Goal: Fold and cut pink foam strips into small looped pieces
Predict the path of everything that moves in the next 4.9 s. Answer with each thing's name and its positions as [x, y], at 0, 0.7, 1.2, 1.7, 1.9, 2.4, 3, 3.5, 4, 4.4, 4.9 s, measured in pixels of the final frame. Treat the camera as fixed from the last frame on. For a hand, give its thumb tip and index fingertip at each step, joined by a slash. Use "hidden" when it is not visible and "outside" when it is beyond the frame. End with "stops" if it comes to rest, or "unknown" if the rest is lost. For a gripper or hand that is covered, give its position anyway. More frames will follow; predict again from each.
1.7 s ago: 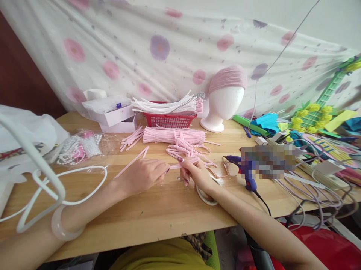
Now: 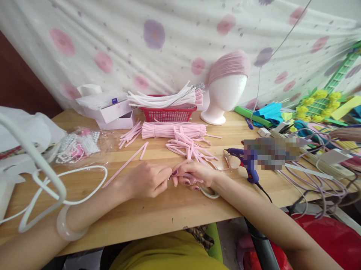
pink fuzzy strip: [173, 176] [172, 171] [178, 176] [159, 177] [170, 176] [177, 178] [177, 180] [169, 180] [180, 179] [181, 185] [157, 186]
left hand: [165, 176]/[164, 183] [167, 169]/[167, 178] [169, 175]/[165, 178] [168, 174]/[160, 183] [167, 178]/[162, 187] [168, 177]/[168, 177] [165, 177]/[170, 178] [170, 178]/[162, 188] [168, 179]/[171, 179] [168, 183]/[169, 185] [165, 186]/[159, 192]
right hand: [176, 175]/[175, 184] [177, 173]/[177, 181] [176, 175]/[179, 182] [175, 183]/[178, 188] [175, 181]/[176, 187] [176, 177]/[180, 181] [178, 178]/[185, 180] [174, 184]/[180, 192] [181, 178]/[186, 187] [180, 183]/[189, 189] [174, 193]/[180, 200]

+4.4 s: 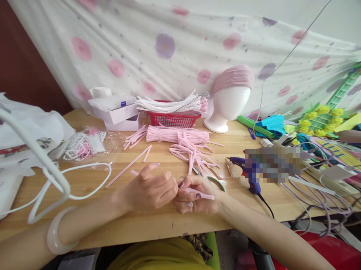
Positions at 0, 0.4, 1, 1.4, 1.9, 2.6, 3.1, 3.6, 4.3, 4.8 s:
pink fuzzy strip: [183, 189] [160, 189] [167, 168] [169, 166] [167, 168] [168, 179] [173, 181] [175, 176] [173, 175] [175, 179]
left hand: [170, 187]/[171, 189] [167, 189]/[162, 195] [164, 168]/[160, 179] [165, 165]/[159, 178] [163, 171]/[163, 179] [172, 174]/[169, 184] [180, 173]/[175, 186] [177, 174]/[172, 184] [176, 170]/[175, 179] [179, 173]/[176, 185]
right hand: [183, 187]/[191, 194] [176, 197]/[181, 205] [178, 168]/[180, 176] [178, 165]/[182, 173] [182, 166]/[190, 173] [182, 166]/[179, 167] [178, 172]/[176, 175] [188, 159]/[187, 165] [184, 163]/[187, 166] [177, 169]/[179, 165]

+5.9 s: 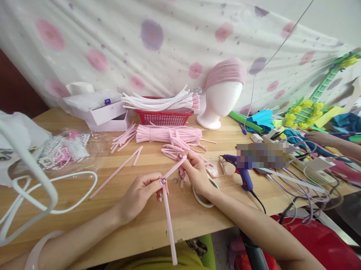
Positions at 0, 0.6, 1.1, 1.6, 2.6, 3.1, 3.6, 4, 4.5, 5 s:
pink fuzzy strip: [165, 186] [163, 177] [162, 180] [161, 178] hidden hidden hidden hidden hidden hidden
pink fuzzy strip: [118, 170] [118, 170] [118, 170] [118, 170] [136, 159] [163, 155] [163, 164] [164, 165] [161, 162] [162, 170]
left hand: [165, 180]/[166, 195] [166, 178]/[166, 185] [167, 177]/[164, 186] [165, 177]/[161, 185] [135, 158]/[135, 165] [157, 158]/[160, 164] [160, 168]/[161, 172] [161, 168]/[162, 174] [162, 168]/[159, 177] [171, 180]/[165, 174]
right hand: [178, 156]/[178, 164] [166, 169]/[164, 176] [170, 167]/[167, 171] [186, 153]/[184, 157] [188, 143]/[188, 146] [176, 150]/[179, 161] [169, 159]/[171, 166] [168, 164]/[169, 165] [179, 156]/[176, 155] [182, 151]/[185, 153]

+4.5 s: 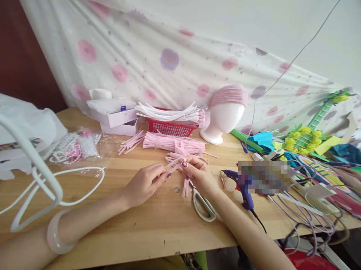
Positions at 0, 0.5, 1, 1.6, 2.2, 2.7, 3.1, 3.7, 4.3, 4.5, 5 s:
pink fuzzy strip: [168, 167] [168, 174] [170, 180] [174, 174] [175, 178] [175, 177] [172, 174] [168, 165] [169, 169] [173, 175] [172, 172]
left hand: [167, 174]/[163, 183] [174, 187]/[168, 180] [175, 189]/[166, 191] [177, 175]/[176, 192] [181, 182]/[179, 195] [176, 182]/[169, 195] [162, 175]/[163, 176] [159, 168]/[160, 175] [164, 171]/[165, 173] [169, 176]/[173, 175] [165, 172]/[162, 179]
right hand: [184, 163]/[182, 163] [188, 159]/[189, 162] [187, 160]/[188, 164] [188, 160]/[189, 163] [189, 159]/[190, 163] [176, 170]/[177, 173] [175, 171]/[177, 174] [191, 161]/[183, 157] [193, 164]/[185, 165] [182, 172]/[176, 172] [192, 166]/[183, 171]

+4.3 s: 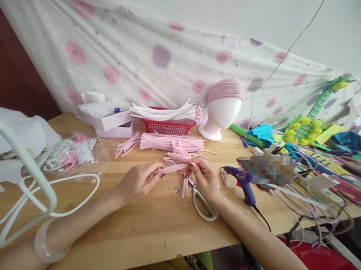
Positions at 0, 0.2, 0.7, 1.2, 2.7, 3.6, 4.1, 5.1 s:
pink fuzzy strip: [165, 171] [169, 176] [169, 174] [170, 174] [170, 179] [168, 172] [167, 177] [168, 183]
left hand: [161, 173]/[163, 174] [167, 177]/[170, 176] [162, 174]/[160, 181] [165, 177]/[165, 181] [163, 182]/[165, 188] [169, 175]/[166, 180] [170, 180]/[170, 182] [162, 184]/[165, 186]
right hand: [190, 163]/[183, 165] [180, 172]/[173, 172] [189, 166]/[181, 171] [179, 167]/[180, 171] [173, 175]/[177, 176] [187, 163]/[187, 169] [175, 168]/[177, 173] [172, 186]/[175, 190]

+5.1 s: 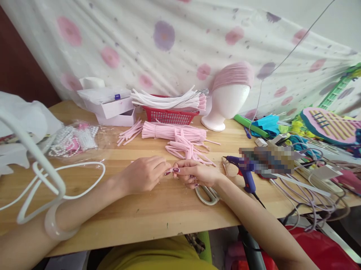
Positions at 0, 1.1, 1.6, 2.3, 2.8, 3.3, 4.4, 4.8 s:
pink fuzzy strip: [171, 170] [175, 176] [154, 175] [174, 176] [169, 178] [177, 175] [176, 175] [168, 176]
left hand: [165, 170]/[168, 172] [166, 177]/[164, 181] [164, 173]/[160, 181] [165, 172]/[168, 172] [165, 179]/[160, 188] [165, 174]/[165, 177] [168, 175]/[165, 185] [164, 174]/[161, 184]
right hand: [174, 173]/[177, 177] [176, 177]/[175, 182] [172, 181]/[170, 184] [178, 174]/[180, 177] [174, 183]/[175, 188] [176, 174]/[176, 178] [177, 176]/[177, 181] [173, 182]/[176, 188]

